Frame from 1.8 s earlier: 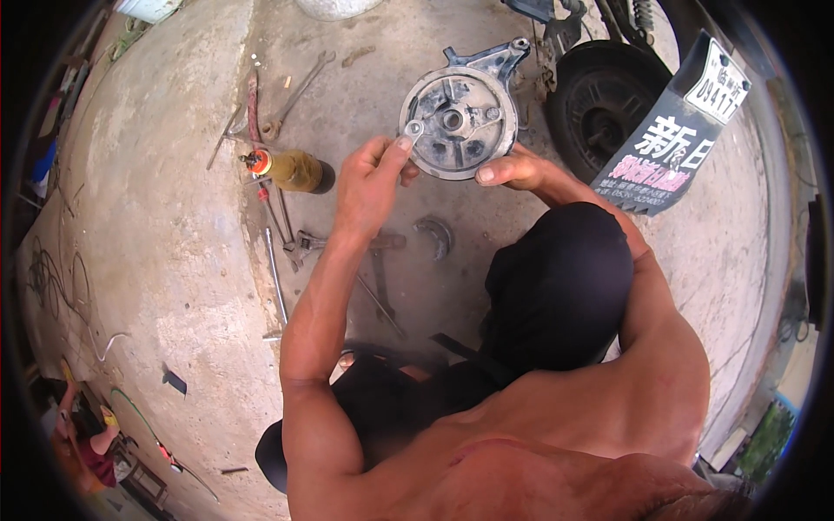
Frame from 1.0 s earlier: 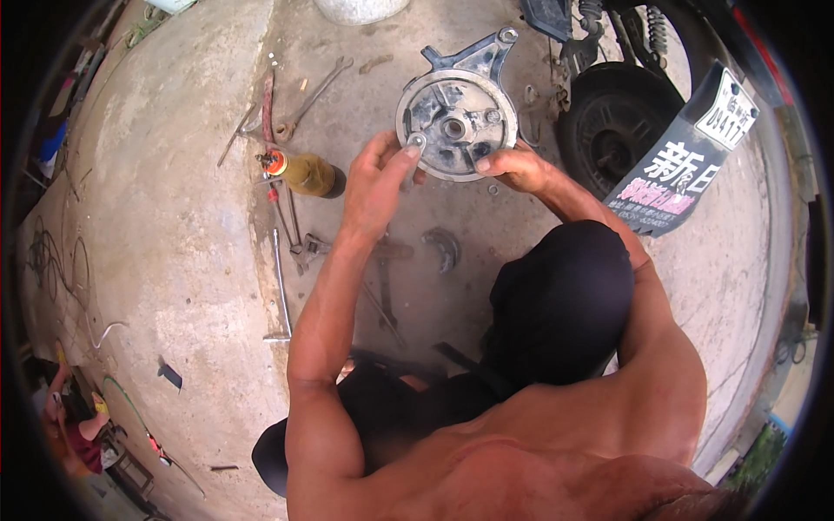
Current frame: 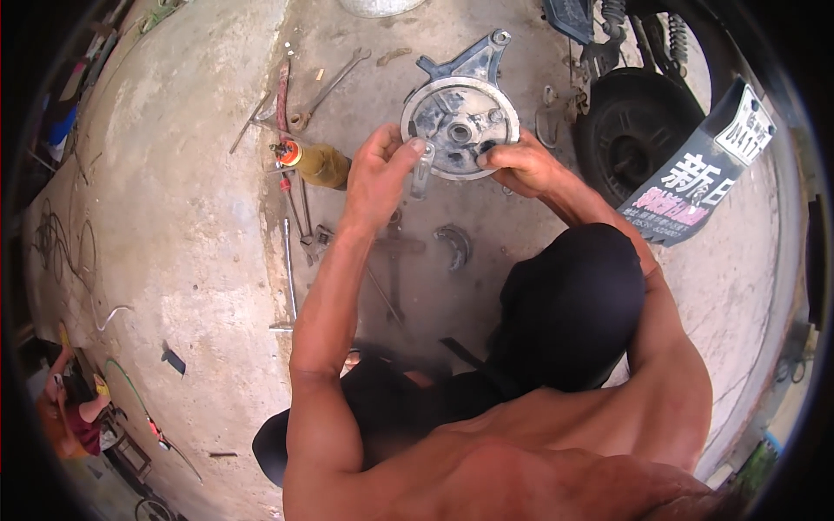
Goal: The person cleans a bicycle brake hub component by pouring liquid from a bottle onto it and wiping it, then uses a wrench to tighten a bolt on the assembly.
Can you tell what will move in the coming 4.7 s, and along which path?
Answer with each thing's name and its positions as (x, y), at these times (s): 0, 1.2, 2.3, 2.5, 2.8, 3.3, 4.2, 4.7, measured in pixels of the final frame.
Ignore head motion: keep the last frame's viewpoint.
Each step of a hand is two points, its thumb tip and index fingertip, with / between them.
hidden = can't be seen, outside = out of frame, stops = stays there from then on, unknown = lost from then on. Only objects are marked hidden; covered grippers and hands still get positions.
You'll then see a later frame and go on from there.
round metal brake hub plate with lever arm: (460, 128) (460, 136) (469, 143) (448, 149) (439, 163) (437, 169) (437, 174) (435, 176)
small metal nut: hidden hidden (268, 266) (301, 251) (401, 188) (413, 187) hidden hidden
left hand: (418, 143)/(416, 141) (390, 358)/(384, 340) (279, 274)/(279, 267) (299, 251)/(302, 239) (386, 203)/(393, 185) (404, 197)/(409, 180) (397, 201)/(412, 189) (403, 208)/(415, 197)
right hand: (486, 160)/(457, 121) (490, 158)/(460, 136) (492, 165)/(466, 141) (471, 170)/(448, 154) (463, 185)/(437, 162) (464, 193)/(434, 169) (462, 196)/(432, 174) (460, 197)/(431, 179)

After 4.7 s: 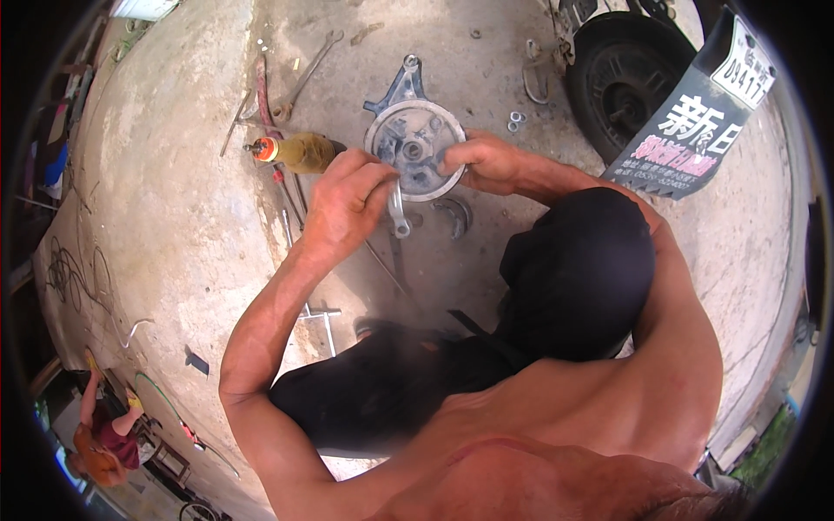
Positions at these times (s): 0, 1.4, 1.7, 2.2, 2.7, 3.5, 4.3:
round metal brake hub plate with lever arm: (414, 148) (416, 152) (415, 152) (367, 119) (370, 102) (391, 103) (382, 129)
left hand: (384, 186)/(393, 173) (385, 188)/(385, 173) (393, 193)/(391, 169) (372, 173)/(361, 135) (374, 165)/(368, 125) (376, 171)/(372, 119) (376, 171)/(371, 155)
right hand: (442, 167)/(412, 152) (442, 166)/(413, 155) (442, 168)/(409, 154) (385, 122)/(378, 144) (389, 140)/(388, 143) (402, 136)/(391, 143) (415, 156)/(393, 151)

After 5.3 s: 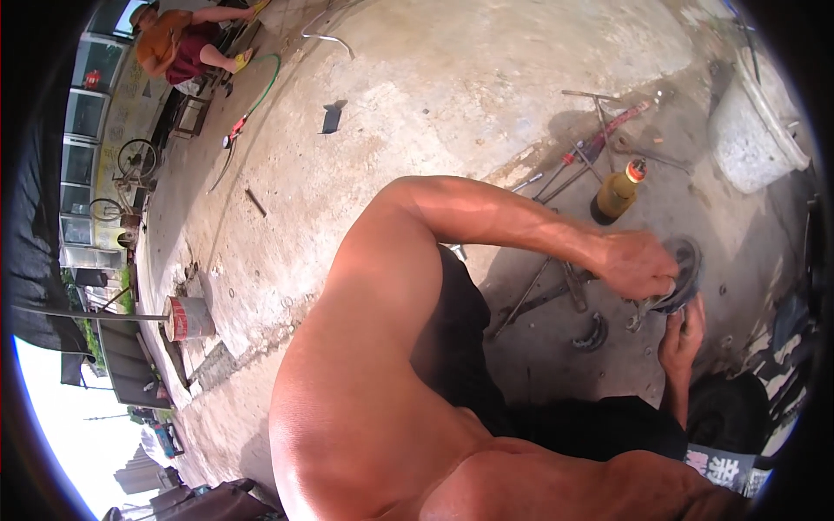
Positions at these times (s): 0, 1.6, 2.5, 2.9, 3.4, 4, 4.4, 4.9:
round metal brake hub plate with lever arm: (676, 275) (647, 305) (644, 323) stops
left hand: (663, 293)/(654, 281) (645, 302)/(640, 294) (636, 331)/(632, 324) (635, 330)/(630, 323) (634, 324)/(627, 320) (635, 323)/(633, 315) (628, 328)/(625, 321) (628, 329)/(623, 323)
right hand: (677, 307)/(679, 291) (650, 319)/(639, 312) (638, 342)/(633, 335) (634, 338)/(631, 338) (636, 335)/(635, 333) (640, 334)/(635, 325) (631, 340)/(638, 330) (632, 340)/(637, 332)

